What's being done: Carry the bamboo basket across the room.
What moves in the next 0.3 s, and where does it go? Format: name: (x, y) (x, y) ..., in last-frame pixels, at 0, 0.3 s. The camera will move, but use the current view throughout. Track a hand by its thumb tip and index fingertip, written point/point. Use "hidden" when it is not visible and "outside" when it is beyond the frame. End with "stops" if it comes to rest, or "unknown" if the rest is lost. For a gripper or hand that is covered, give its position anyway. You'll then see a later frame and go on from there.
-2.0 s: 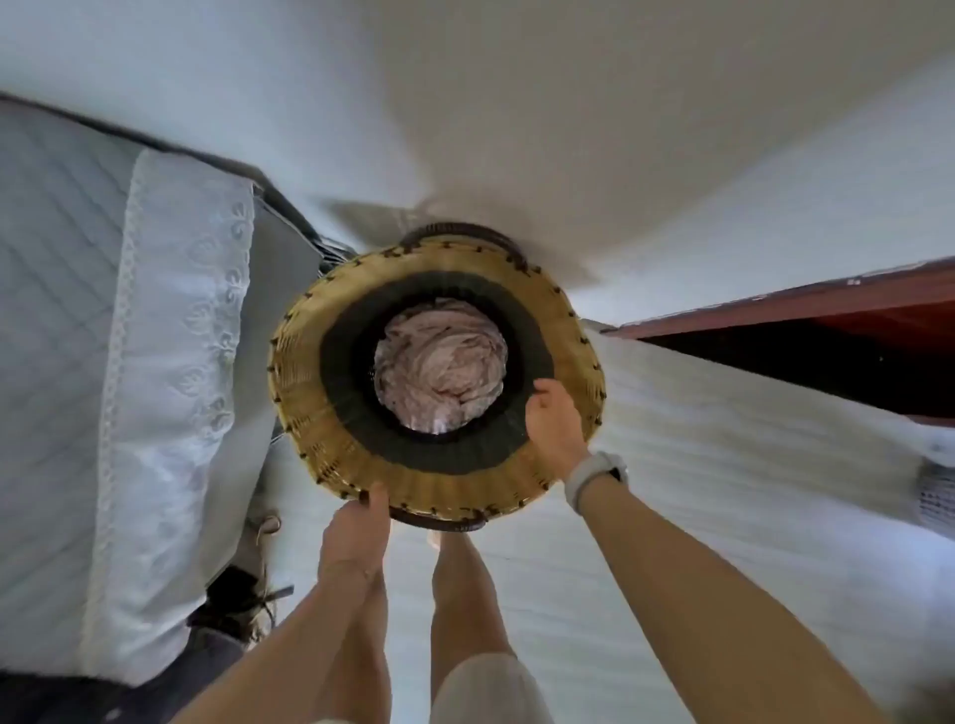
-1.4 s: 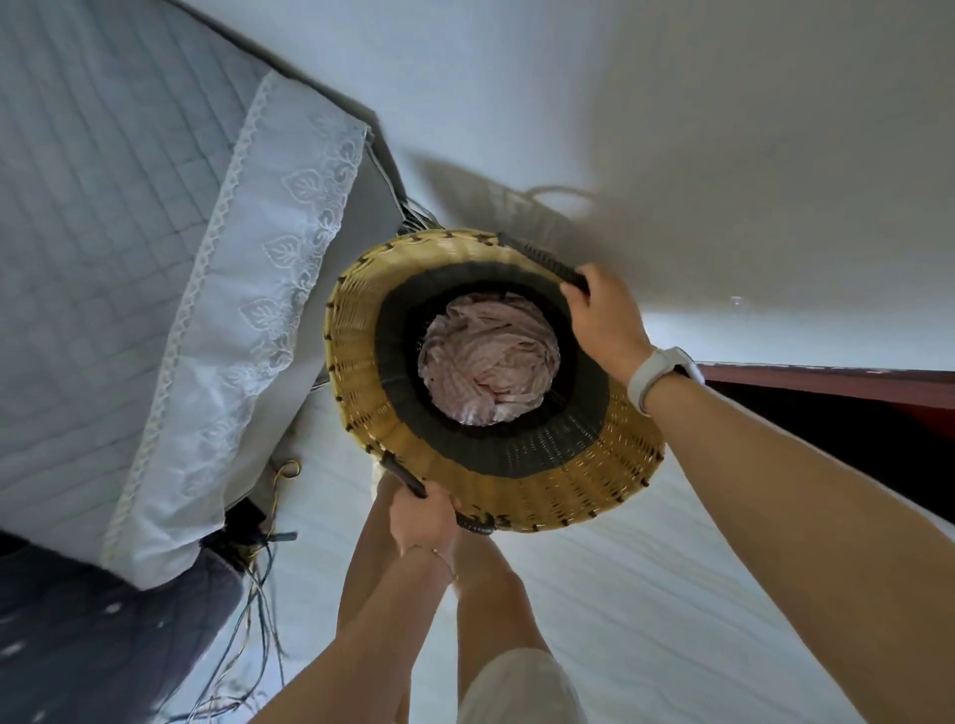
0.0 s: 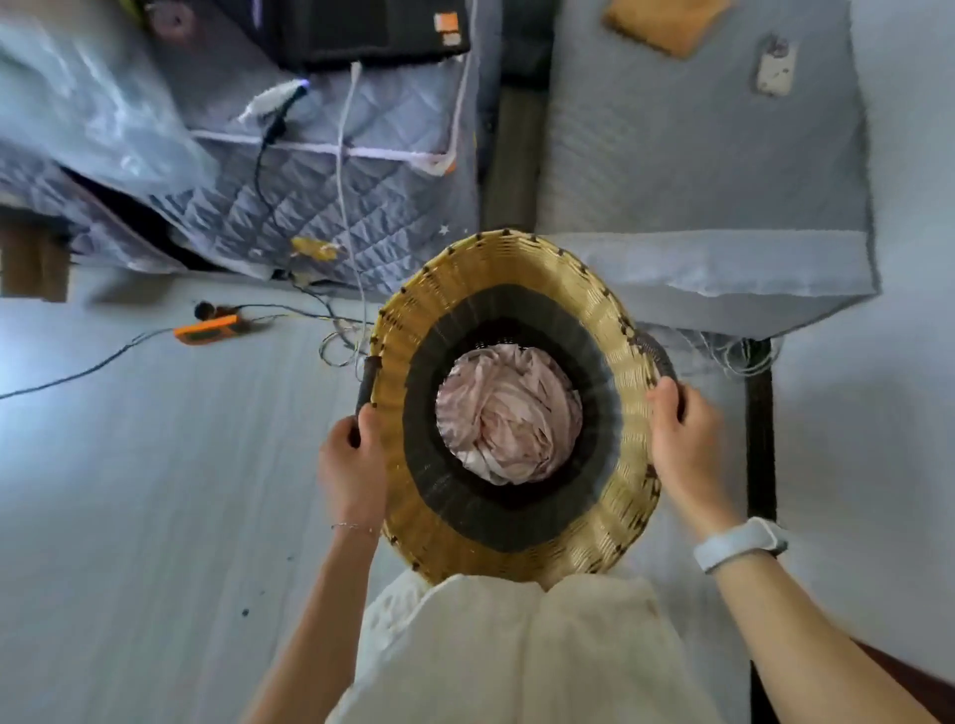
woven yellow and gray basket with pink clothes: (510, 412) (293, 481)
left hand: (362, 399)/(384, 421) (130, 554)/(175, 560)
right hand: (667, 376)/(649, 402) (406, 355)/(414, 387)

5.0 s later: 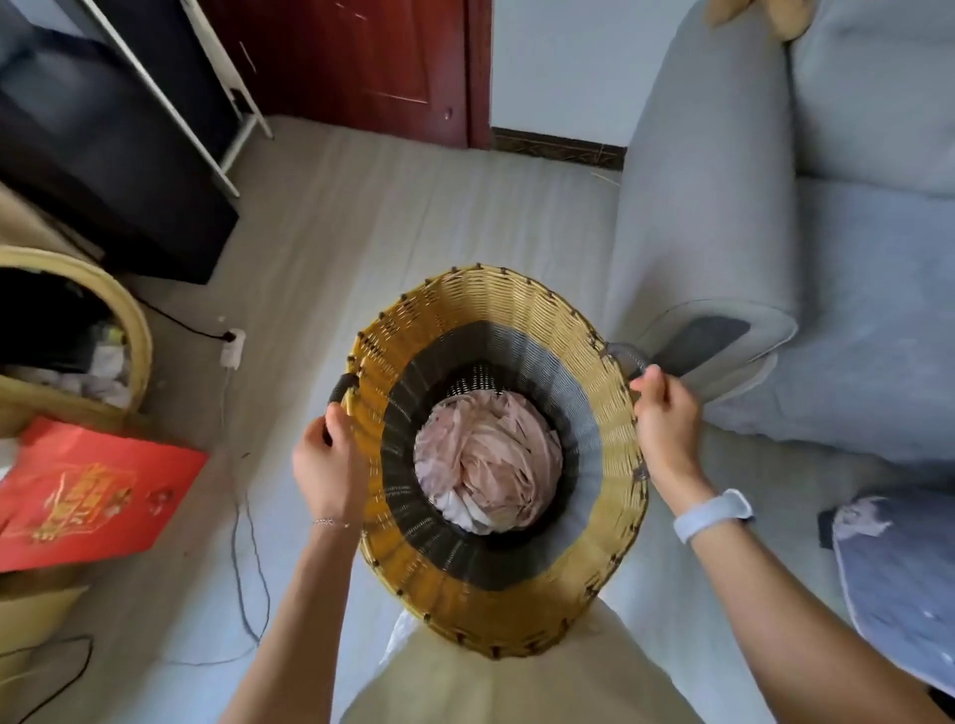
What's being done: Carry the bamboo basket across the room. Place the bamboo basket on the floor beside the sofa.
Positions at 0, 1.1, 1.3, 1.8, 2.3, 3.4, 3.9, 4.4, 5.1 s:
woven yellow and gray basket with pink clothes: (491, 461) (568, 78) (570, 54) (584, 49) (590, 70) (583, 91) (588, 84) (583, 86) (582, 67)
left hand: (329, 404)/(357, 425) (490, 25)/(495, 53) (506, 8)/(509, 32) (537, 10)/(533, 34) (548, 37)/(539, 52) (582, 61)/(592, 49) (578, 58)/(590, 46) (599, 56)/(594, 53) (600, 11)/(594, 19)
right hand: (649, 367)/(627, 387) (684, 53)/(664, 71) (678, 39)/(661, 54) (663, 47)/(652, 67) (646, 80)/(642, 93) (618, 123)/(638, 132) (638, 111)/(656, 107) (633, 124)/(651, 118) (644, 87)/(645, 87)

